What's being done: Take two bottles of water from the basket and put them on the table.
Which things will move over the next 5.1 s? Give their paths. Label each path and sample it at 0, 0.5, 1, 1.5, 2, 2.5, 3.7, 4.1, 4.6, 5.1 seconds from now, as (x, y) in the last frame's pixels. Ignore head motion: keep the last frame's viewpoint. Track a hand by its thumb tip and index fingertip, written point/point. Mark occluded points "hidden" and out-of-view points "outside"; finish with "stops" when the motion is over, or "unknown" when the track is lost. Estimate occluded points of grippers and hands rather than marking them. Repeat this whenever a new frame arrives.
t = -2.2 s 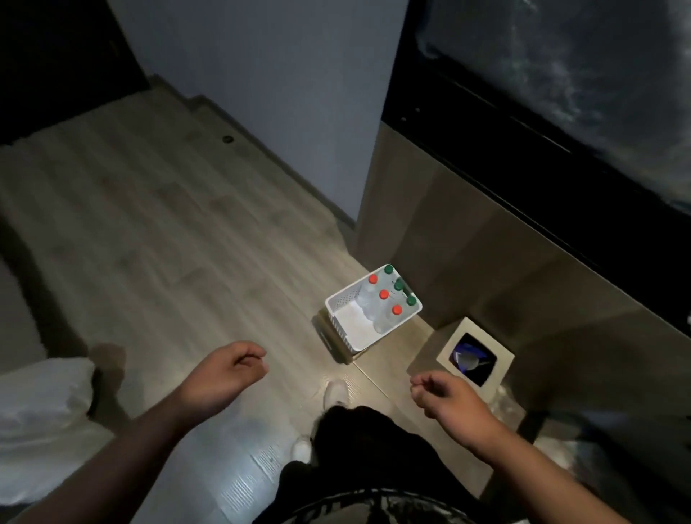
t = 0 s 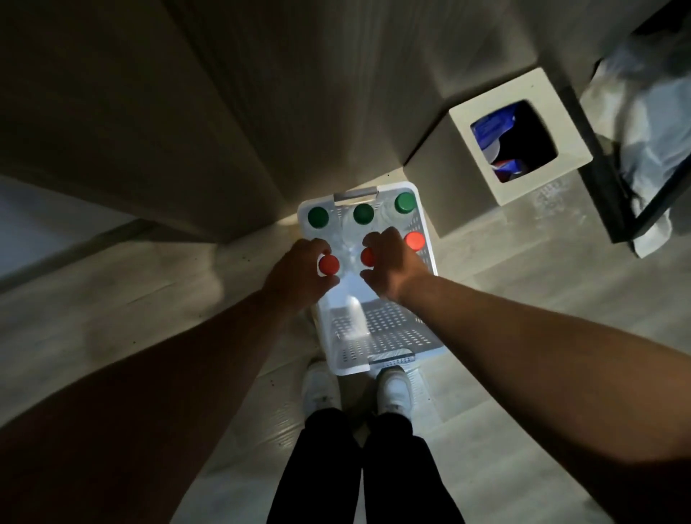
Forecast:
red-capped water bottle: (330, 274) (324, 293) outside hidden hidden hidden hidden hidden hidden hidden
red-capped water bottle: hidden (401, 287) outside hidden hidden hidden hidden outside outside outside
left hand: (343, 274)/(332, 258) (338, 306)/(327, 280) unknown

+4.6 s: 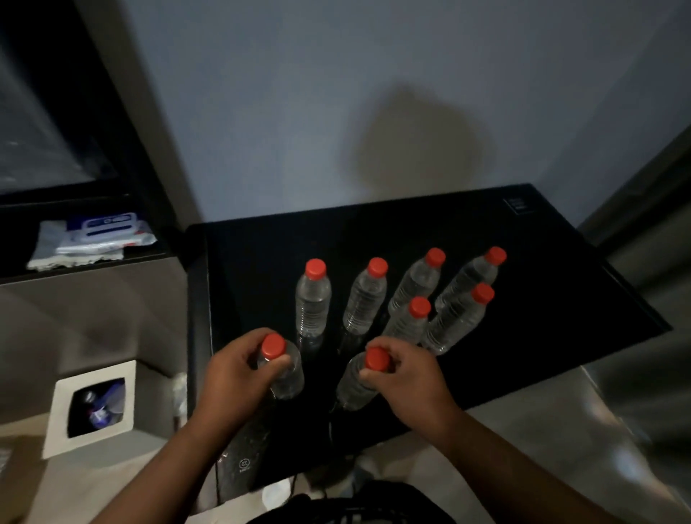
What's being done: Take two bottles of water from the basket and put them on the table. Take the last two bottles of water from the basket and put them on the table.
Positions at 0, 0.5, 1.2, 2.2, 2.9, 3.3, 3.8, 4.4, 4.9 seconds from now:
red-capped water bottle: (281, 368) (286, 361) (266, 339) (265, 347) stops
red-capped water bottle: (362, 380) (359, 373) (350, 355) (345, 363) stops
left hand: (290, 362)/(293, 349) (304, 377)/(297, 329) (281, 347)/(265, 312) outside outside outside outside outside outside
right hand: (360, 375)/(361, 352) (354, 386)/(357, 350) (348, 360)/(348, 326) outside outside outside outside outside outside

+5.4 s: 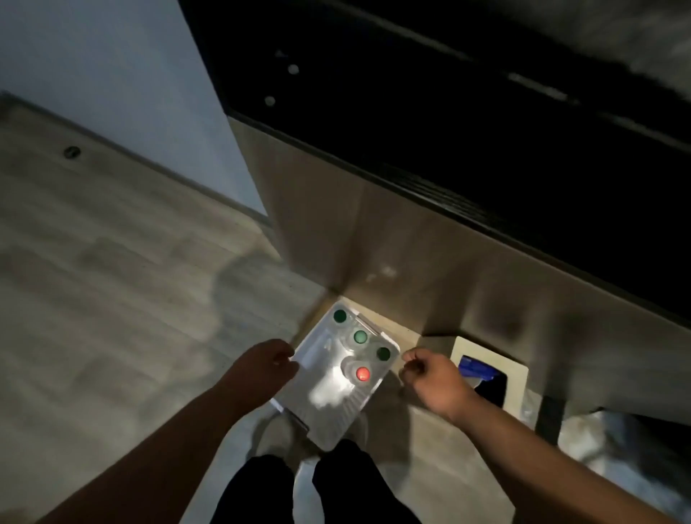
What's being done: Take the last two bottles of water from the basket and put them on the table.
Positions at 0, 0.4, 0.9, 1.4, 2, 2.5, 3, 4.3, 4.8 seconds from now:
green-capped water bottle: (338, 325) (338, 325) (338, 326) (313, 338) outside hidden hidden hidden hidden
green-capped water bottle: (357, 344) (357, 344) (355, 343) (382, 372) outside hidden hidden outside outside
left hand: (300, 363)/(296, 358) (334, 323)/(337, 300) (342, 324)/(346, 312) (322, 352)/(317, 331) unknown
right hand: (402, 371)/(399, 367) (351, 344)/(355, 323) (355, 345)/(359, 331) (380, 393)/(399, 389) unknown

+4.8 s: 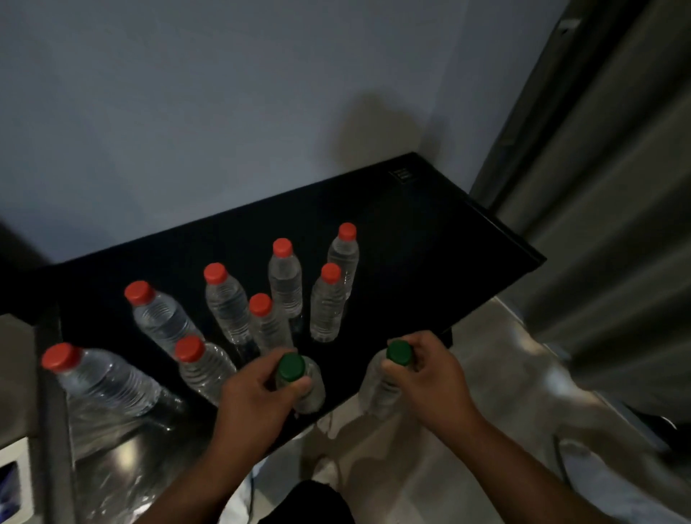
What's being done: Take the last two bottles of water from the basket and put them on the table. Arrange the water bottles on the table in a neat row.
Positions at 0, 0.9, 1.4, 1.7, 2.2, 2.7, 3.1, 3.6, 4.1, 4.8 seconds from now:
green-capped water bottle: (301, 384) (311, 350) (316, 336) (314, 343) stops
green-capped water bottle: (387, 379) (373, 340) (367, 303) (369, 305) (357, 315) stops
left hand: (308, 382)/(306, 355) (334, 361)/(315, 328) (338, 346)/(313, 310) (341, 342)/(301, 308) outside outside outside unknown
right hand: (383, 365)/(395, 352) (374, 355)/(371, 317) (361, 314)/(361, 281) (377, 312)/(375, 277) (410, 398)/(394, 390) outside outside outside outside outside

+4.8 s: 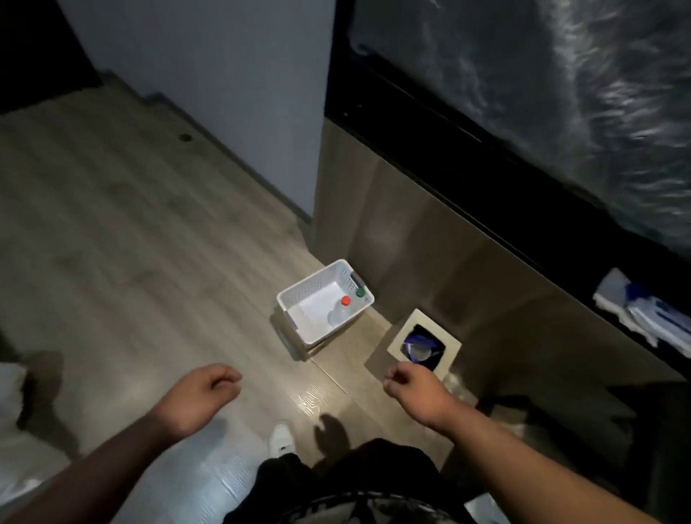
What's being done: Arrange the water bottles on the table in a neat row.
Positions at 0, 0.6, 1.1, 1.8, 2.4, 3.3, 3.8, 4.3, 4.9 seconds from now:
red-capped water bottle: (339, 311) (339, 311) (339, 311) (336, 299) (321, 230) (435, 432) outside outside outside
green-capped water bottle: (355, 299) (355, 299) (355, 299) (353, 288) (367, 246) outside outside outside hidden
left hand: (235, 391)/(241, 387) (295, 288)/(296, 285) (333, 288)/(332, 282) (340, 299)/(340, 293) (322, 237)/(334, 216) (438, 438)/(465, 438) outside outside outside
right hand: (384, 383)/(388, 388) (390, 322)/(395, 320) (361, 292)/(361, 287) (352, 292)/(355, 287) (368, 246)/(379, 246) outside outside outside unknown

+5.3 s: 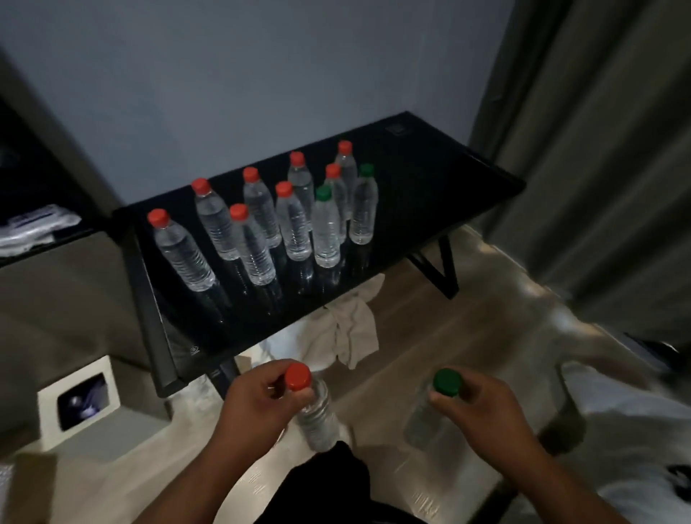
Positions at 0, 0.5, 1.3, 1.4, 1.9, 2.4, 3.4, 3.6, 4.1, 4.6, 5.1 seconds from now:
red-capped water bottle: (311, 408) (336, 266) (379, 75) (361, 55) (265, 77) (253, 121) (244, 137) stops
green-capped water bottle: (432, 411) (397, 259) (426, 81) (410, 62) (301, 72) (277, 115) (264, 127) stops
left hand: (310, 394)/(313, 378) (335, 266)/(338, 242) (360, 20)/(348, 32) outside/(331, 7) (263, 54)/(258, 56) (251, 110)/(246, 111) (255, 141)/(247, 139) (254, 142)/(246, 137) (259, 126)/(260, 134) (280, 127)/(278, 121) (309, 164)/(296, 153)
right hand: (429, 398)/(429, 387) (400, 259)/(397, 243) (400, 46)/(404, 40) (385, 26)/(392, 20) (291, 58)/(297, 55) (269, 106)/(275, 104) (261, 137)/(260, 125) (262, 140)/(260, 131) (281, 138)/(281, 139) (329, 139)/(322, 134) (345, 158)/(340, 148)

